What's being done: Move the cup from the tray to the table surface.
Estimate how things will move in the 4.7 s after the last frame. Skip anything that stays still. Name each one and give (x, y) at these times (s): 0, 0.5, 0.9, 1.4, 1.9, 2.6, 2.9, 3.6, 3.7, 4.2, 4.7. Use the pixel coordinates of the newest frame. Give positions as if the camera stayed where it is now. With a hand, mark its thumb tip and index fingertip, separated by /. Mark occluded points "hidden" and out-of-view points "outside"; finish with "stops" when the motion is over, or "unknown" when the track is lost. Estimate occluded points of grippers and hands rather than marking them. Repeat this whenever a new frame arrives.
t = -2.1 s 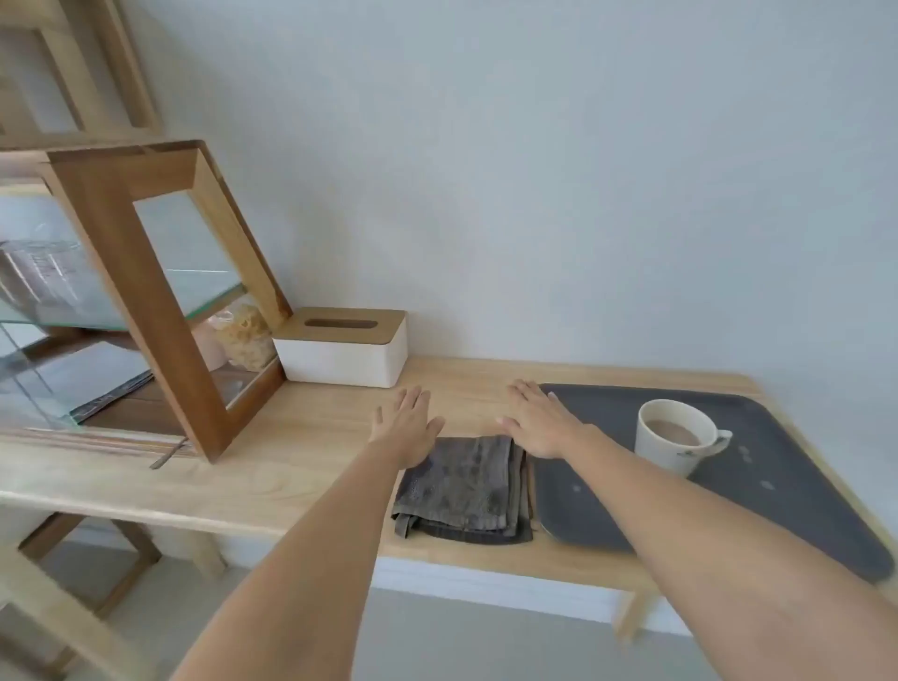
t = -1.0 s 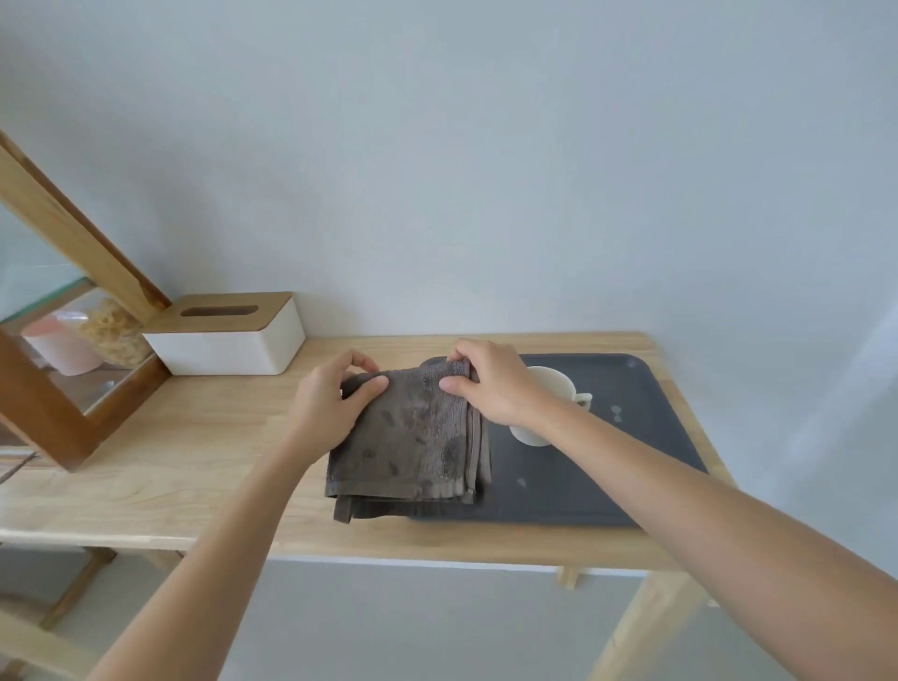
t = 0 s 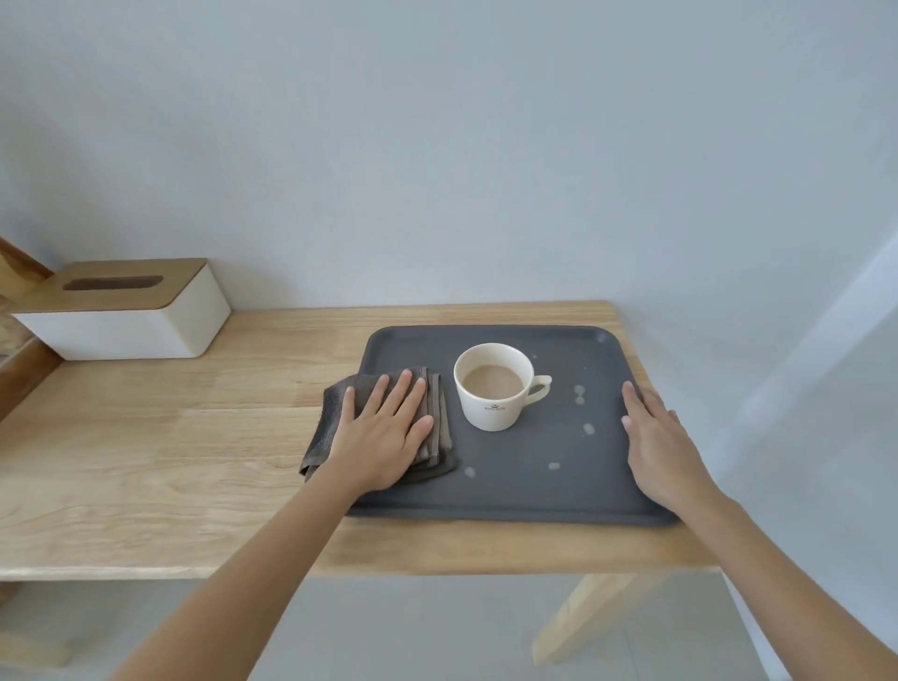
folded gray cloth: (382, 427) (395, 372) (385, 433) (382, 444) (392, 415) (381, 429) (381, 429) (381, 429) (381, 429) (382, 428) (388, 412)
white cup of coffee: (494, 386) (494, 386) (494, 386) (494, 386) (494, 386) (494, 386) (489, 380) (401, 324) (395, 330) stops
left hand: (426, 415)/(420, 376) (432, 370)/(428, 339) (429, 436)/(426, 391) (430, 456)/(428, 410) (438, 400)/(432, 362) (483, 426)/(452, 348) (488, 405)/(468, 352) (396, 346)/(383, 300) (391, 352)/(378, 306) (374, 380)/(357, 366) (362, 367)/(351, 372)
right hand: (632, 418)/(629, 388) (647, 430)/(628, 391) (652, 429)/(630, 389) (652, 429)/(631, 388) (649, 424)/(631, 389) (551, 393)/(550, 361) (538, 372)/(524, 370) (445, 317)/(433, 317) (440, 322)/(428, 324) (429, 377)/(454, 366) (464, 364)/(473, 376)

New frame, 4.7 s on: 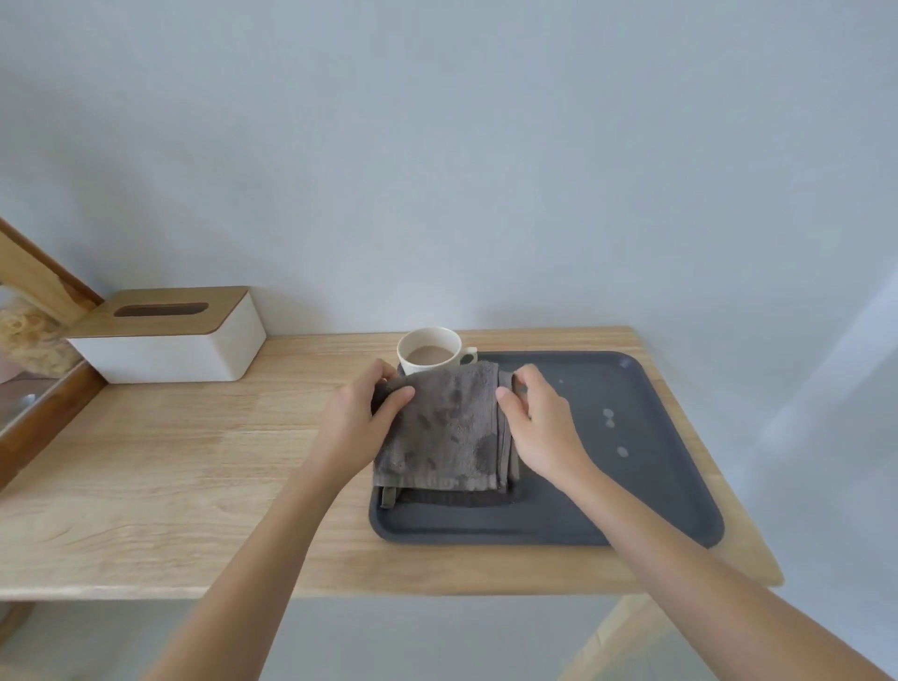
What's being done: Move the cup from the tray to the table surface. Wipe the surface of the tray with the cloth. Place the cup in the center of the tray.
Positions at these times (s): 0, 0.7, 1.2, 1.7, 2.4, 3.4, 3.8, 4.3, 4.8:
folded gray cloth: (442, 431) (527, 469) (592, 397) (597, 453) (588, 463) (524, 444) (304, 462) (298, 472) (300, 475)
left hand: (408, 389)/(398, 393) (437, 439)/(412, 409) (436, 440)/(410, 410) (427, 440)/(399, 413) (427, 438)/(396, 411) (511, 438)/(496, 407) (270, 414)/(273, 418) (299, 469)/(296, 428) (407, 397)/(379, 347)
right hand: (505, 386)/(514, 398) (458, 481)/(468, 427) (547, 383)/(558, 355) (541, 454)/(534, 410) (526, 470)/(523, 420) (505, 381)/(522, 367) (337, 379)/(351, 379) (318, 470)/(337, 426) (468, 360)/(482, 327)

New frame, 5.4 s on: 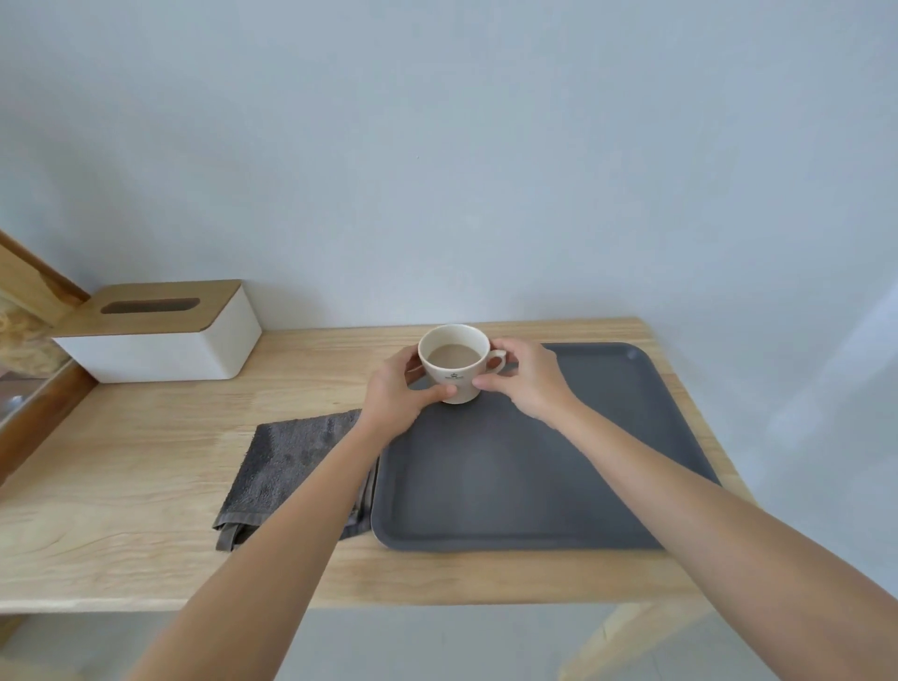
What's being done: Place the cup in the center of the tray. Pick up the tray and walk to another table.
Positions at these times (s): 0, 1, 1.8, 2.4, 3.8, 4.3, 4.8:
white cup of coffee: (455, 362) (534, 401) (528, 401) (564, 398) outside hidden hidden
dark gray tray: (536, 447) (536, 447) (541, 448) (562, 452) outside hidden hidden
left hand: (457, 392)/(435, 352) (541, 439)/(511, 384) (428, 437)/(398, 405) (455, 423)/(422, 380) outside outside outside
right hand: (474, 382)/(477, 352) (560, 434)/(563, 388) (663, 433)/(671, 404) (717, 445)/(721, 415) unknown

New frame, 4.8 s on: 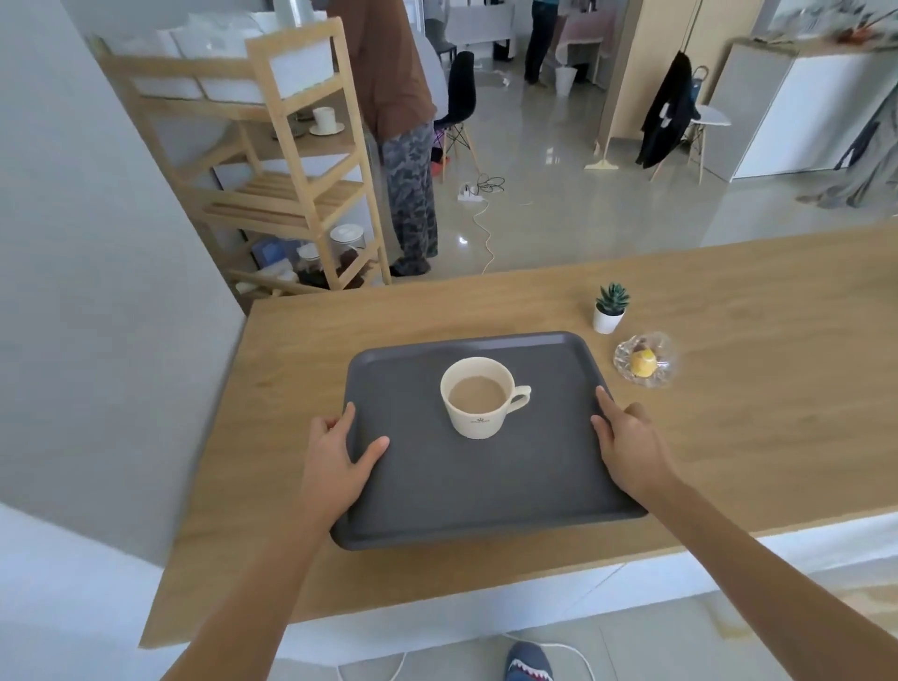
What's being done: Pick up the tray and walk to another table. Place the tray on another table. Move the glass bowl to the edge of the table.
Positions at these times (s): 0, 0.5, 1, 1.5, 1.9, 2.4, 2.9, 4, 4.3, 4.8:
white cup of coffee: (477, 397) (473, 354) (465, 337) stops
dark gray tray: (480, 438) (476, 383) (467, 369) stops
glass bowl with yellow item: (645, 361) (645, 361) (645, 361) (645, 361) (645, 361) (648, 361) (646, 365) (387, 285) (308, 314) (281, 317)
left hand: (385, 437)/(348, 402) (401, 388)/(368, 366) (399, 372)/(368, 351) (397, 374)/(367, 353) (499, 341)/(489, 312) (655, 349)/(635, 328) (667, 358)/(640, 330) (386, 277)/(365, 261) (300, 304)/(281, 293) (274, 306)/(254, 298)
right hand: (597, 415)/(601, 388) (567, 365)/(569, 345) (553, 353)/(557, 335) (552, 357)/(557, 335) (604, 343)/(603, 331) (681, 358)/(684, 349) (674, 366)/(680, 347) (393, 264)/(397, 251) (305, 292)/(306, 286) (279, 297)/(285, 286)

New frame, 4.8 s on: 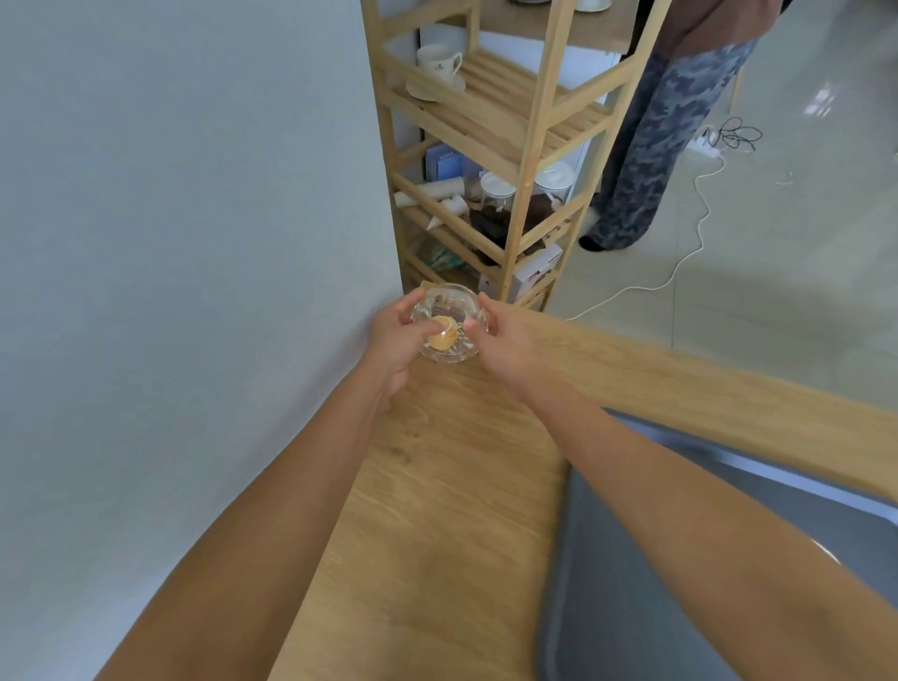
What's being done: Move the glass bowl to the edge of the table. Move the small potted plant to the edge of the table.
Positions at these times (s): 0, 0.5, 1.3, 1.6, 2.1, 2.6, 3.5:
small succulent in white pot: outside outside outside outside outside (798, 406) (419, 364)
left hand: (453, 331)/(427, 294) (490, 306)/(436, 277) outside outside outside (839, 440)/(804, 360) (409, 376)/(399, 335)
right hand: (465, 319)/(476, 294) (514, 307)/(545, 269) outside outside outside (883, 432)/(863, 365) (437, 367)/(438, 333)

